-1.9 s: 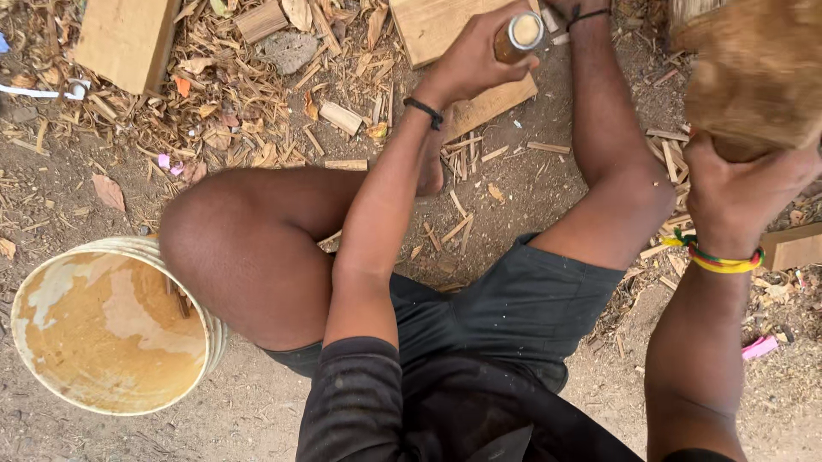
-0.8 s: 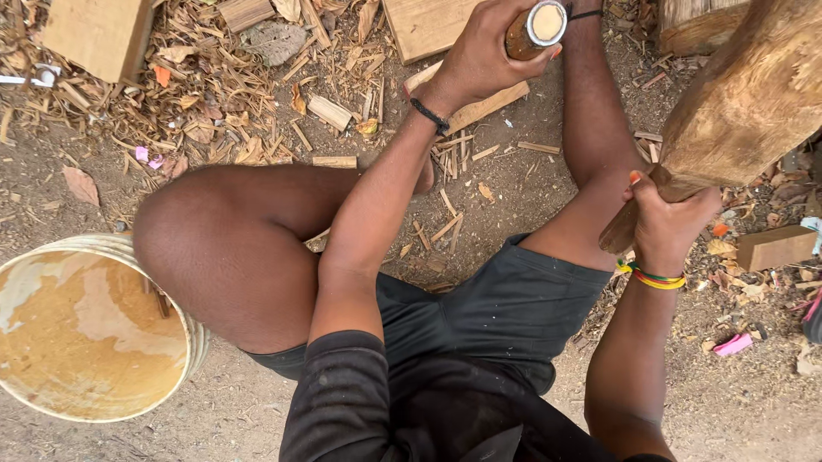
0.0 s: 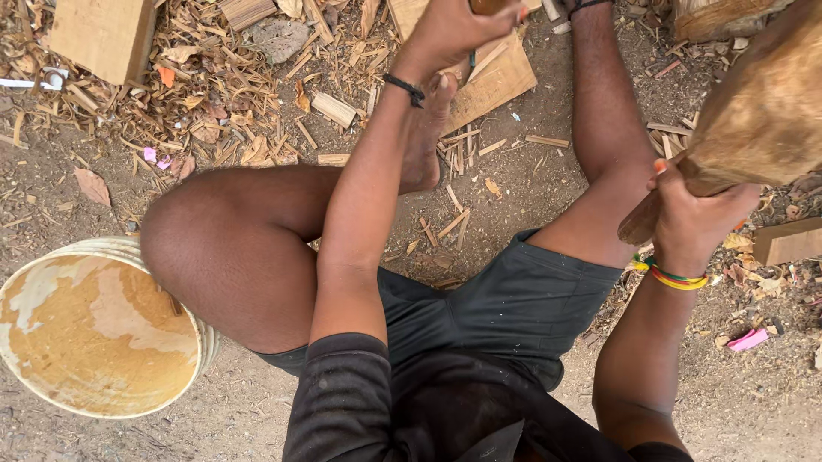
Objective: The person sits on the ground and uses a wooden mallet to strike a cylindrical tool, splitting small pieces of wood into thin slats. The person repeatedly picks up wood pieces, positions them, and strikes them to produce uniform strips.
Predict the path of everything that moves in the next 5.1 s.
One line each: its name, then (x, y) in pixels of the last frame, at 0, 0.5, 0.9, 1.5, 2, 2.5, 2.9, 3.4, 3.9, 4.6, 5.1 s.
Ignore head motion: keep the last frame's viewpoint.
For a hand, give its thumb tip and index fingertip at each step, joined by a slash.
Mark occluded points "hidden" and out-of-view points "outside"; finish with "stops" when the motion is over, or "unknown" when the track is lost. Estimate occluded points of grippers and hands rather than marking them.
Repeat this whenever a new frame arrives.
wooden mallet: (751, 115) (766, 80) (619, 69) (731, 90) (709, 93) (766, 100) (614, 82) (568, 77) (634, 90) (658, 124) (606, 119)
chisel with metal-ringed wooden handle: (491, 5) (523, 8) (510, 59) (525, 36) (534, 46) (520, 28) (508, 23) (493, 17) (477, 10) (513, 41) (521, 25)
left hand: (523, 18)/(513, 3) (537, 51)/outside (521, 89)/(523, 44) (541, 66)/(546, 20) (542, 80)/(550, 33) (536, 69)/(535, 10) (519, 75)/(517, 34) (497, 91)/(475, 75) (512, 31)/(499, 12) (531, 65)/(531, 26) (534, 48)/outside
right hand: (665, 163)/(713, 154) (708, 133)/(736, 124) (627, 162)/(674, 145) (664, 174)/(704, 156) (650, 177)/(690, 154) (680, 146)/(732, 119) (643, 151)/(695, 131) (615, 148)/(664, 122) (614, 172)/(653, 151) (608, 196)/(632, 190) (588, 197)/(625, 186)

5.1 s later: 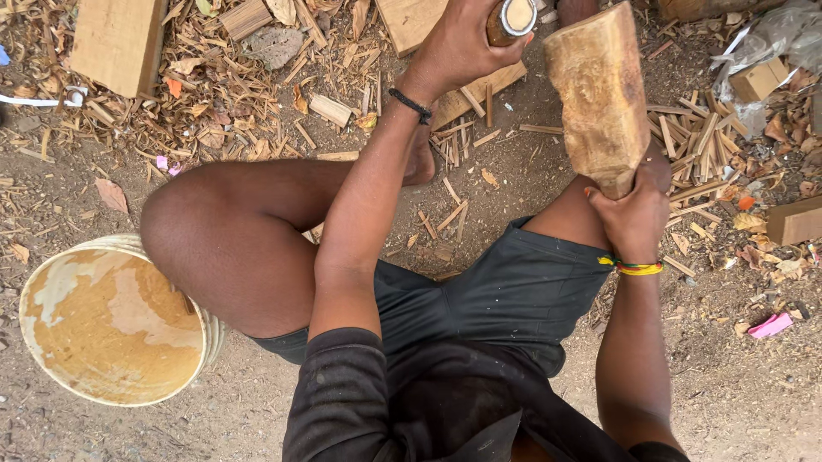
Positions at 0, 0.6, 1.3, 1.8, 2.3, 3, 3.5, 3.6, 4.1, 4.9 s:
wooden mallet: (601, 109) (590, 109) (554, 134) (554, 134) (554, 134) (554, 134) (554, 134) (554, 134) (526, 140) (515, 139)
chisel with metal-ringed wooden handle: (511, 21) (494, 17) outside outside outside outside (458, 6) (463, 8) (487, 30) outside
left hand: (525, 42)/outside (517, 38)/outside outside outside outside (469, 7)/outside (472, 20)/outside (478, 17)/outside (512, 43)/(501, 21) (500, 27)/outside
right hand: (590, 189)/(628, 176) (585, 190)/(621, 170) (531, 109)/(542, 126) (443, 74)/(451, 104) (451, 66)/(456, 73) (434, 86)/(437, 76) (440, 87)/(440, 80) (444, 83)/(446, 75) (525, 133)/(540, 111) (555, 178)/(572, 121)

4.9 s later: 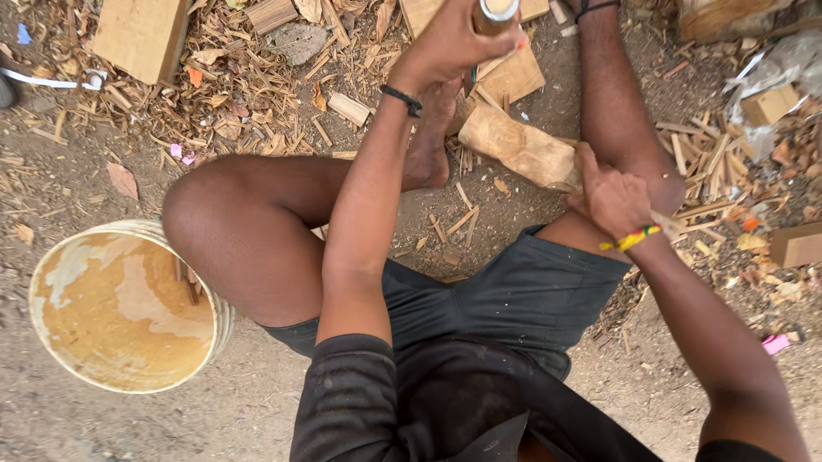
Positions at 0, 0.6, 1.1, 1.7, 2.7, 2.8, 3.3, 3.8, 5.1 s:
wooden mallet: (533, 154) (768, 110) (788, 90) (643, 79) (534, 32) (537, 36) (693, 235) (607, 313) hidden
chisel with metal-ringed wooden handle: (495, 13) (519, 29) (500, 30) (498, 47) hidden hidden outside hidden (447, 2)
left hand: (522, 48)/(513, 13) (540, 65)/(541, 19) (525, 62)/(516, 32) (518, 68)/(513, 48) (498, 84)/(491, 60) (497, 85)/(490, 53) (582, 2)/outside (670, 43)/(637, 23) outside
right hand: (568, 194)/(587, 140) (653, 192)/(783, 119) (650, 145)/outside (609, 135)/(729, 38) (556, 120)/(622, 25) (556, 131)/(615, 38) (636, 282)/(703, 251) (578, 328)/(611, 323) (510, 94)/(511, 90)

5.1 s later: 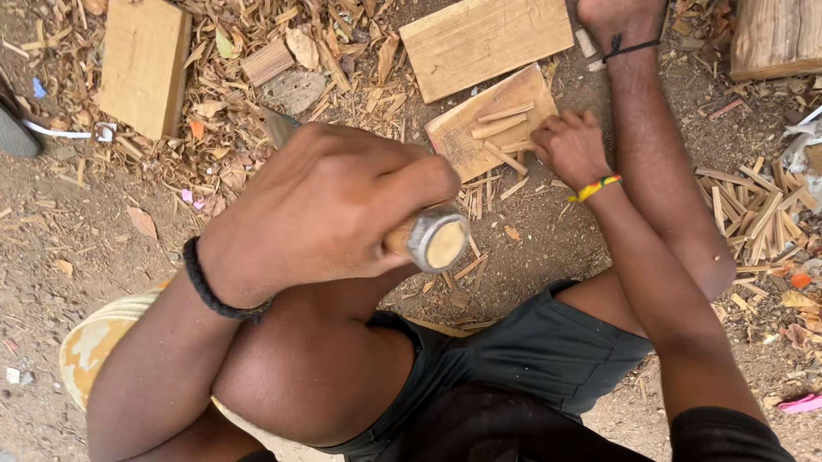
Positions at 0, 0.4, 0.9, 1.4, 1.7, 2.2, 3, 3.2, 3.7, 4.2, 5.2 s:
chisel with metal-ringed wooden handle: (424, 236) (372, 243) (392, 232) (364, 219) (347, 214) (308, 234) (208, 236) (210, 251) (262, 229) (247, 252) (302, 208)
bunch of thin wood slats: (502, 128) (502, 128) (499, 153) (555, 155) (562, 159) (722, 192) hidden hidden hidden hidden hidden
small flat wood piece: (361, 210) (361, 210) (361, 210) (361, 210) (361, 210) (361, 210) (361, 210) (361, 210) (364, 216) (382, 192) (510, 163)
left hand: (452, 220)/(419, 192) (416, 224)/(389, 201) (415, 245)/(393, 198) (388, 211)/(371, 178) (361, 212)/(352, 182) (356, 241)/(325, 203) (242, 253)/(205, 220) (257, 256)/(206, 237) (299, 232)/(259, 202) (298, 251)/(243, 234) (353, 219)/(321, 192)
right hand: (537, 145)/(539, 140) (712, 72)/(729, 35) (506, 157)/(510, 128) (540, 155)/(560, 152) (545, 159)/(564, 153) (692, 161)/(703, 154) (714, 154)/(729, 140) (468, 148)/(468, 141) (372, 212)/(373, 202) (394, 199)/(394, 179) (506, 152)/(504, 134)

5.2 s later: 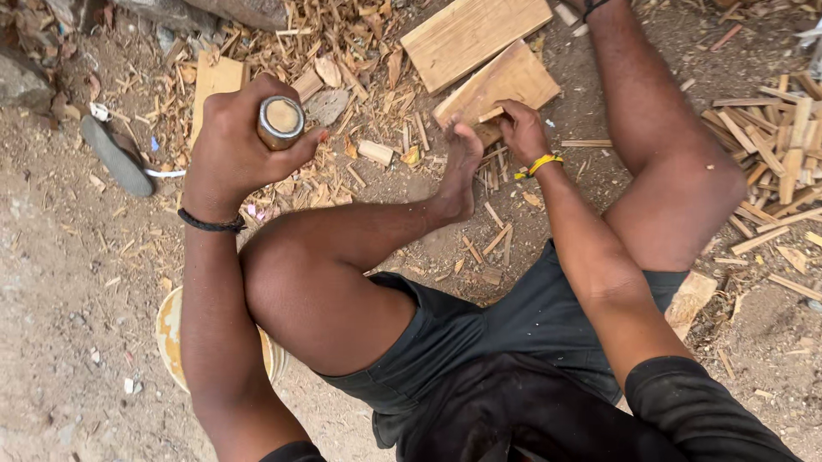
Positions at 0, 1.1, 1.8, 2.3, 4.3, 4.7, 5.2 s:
wooden mallet: (688, 302) hidden hidden (698, 307) (787, 326) outside (750, 223)
chisel with metal-ringed wooden handle: (280, 122) (291, 113) (360, 51) (546, 12) (543, 37) (538, 34) (513, 34)
small flat wood piece: (491, 114) (465, 150) (488, 127) hidden hidden hidden hidden
left hand: (323, 133)/(294, 109) (313, 139)/(283, 82) (409, 55)/(372, 31) (583, 26)/outside (573, 58)/(557, 5) (565, 64)/(556, 25) (548, 61)/(538, 29)
right hand: (499, 119)/(493, 101) (491, 120)/(489, 107) (762, 150)/(767, 144) (693, 305)/(733, 306) (732, 333)/(753, 349) outside (747, 155)/outside

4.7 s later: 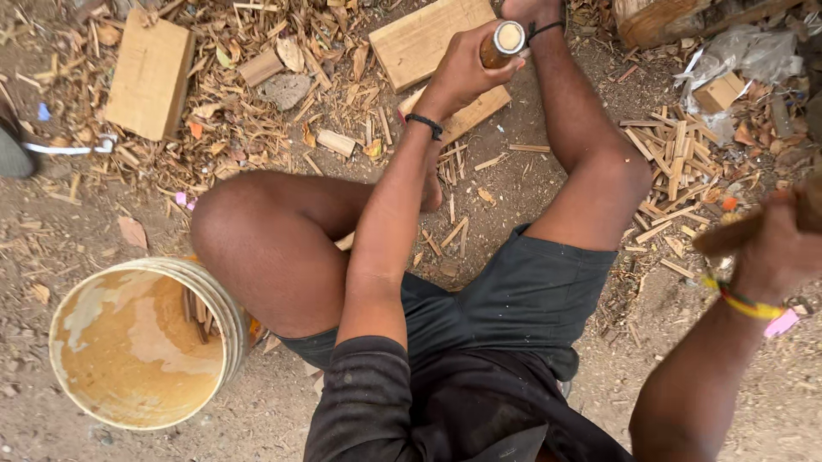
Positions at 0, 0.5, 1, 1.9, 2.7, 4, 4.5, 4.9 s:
wooden mallet: (777, 218) (731, 85) (671, 72) (600, 60) (506, 58) (540, 76) (518, 63) (503, 74)
chisel with metal-ringed wooden handle: (502, 44) (484, 41) (497, 51) (496, 56) (470, 91) (477, 92) (466, 101) (463, 96)
left hand: (524, 68)/(516, 39) (512, 64)/(503, 39) (518, 73)/(511, 43) (514, 84)/(505, 55) (494, 112)/(491, 80) (501, 109)/(493, 75) (486, 120)/(475, 82) (481, 121)/(477, 114)
right hand: (786, 206)/(806, 196) (661, 131)/(740, 90) (642, 126)/(712, 69) (598, 109)/(668, 42) (564, 130)/(600, 69) (567, 157)/(625, 92) (556, 155)/(612, 90) (550, 168)/(599, 98)

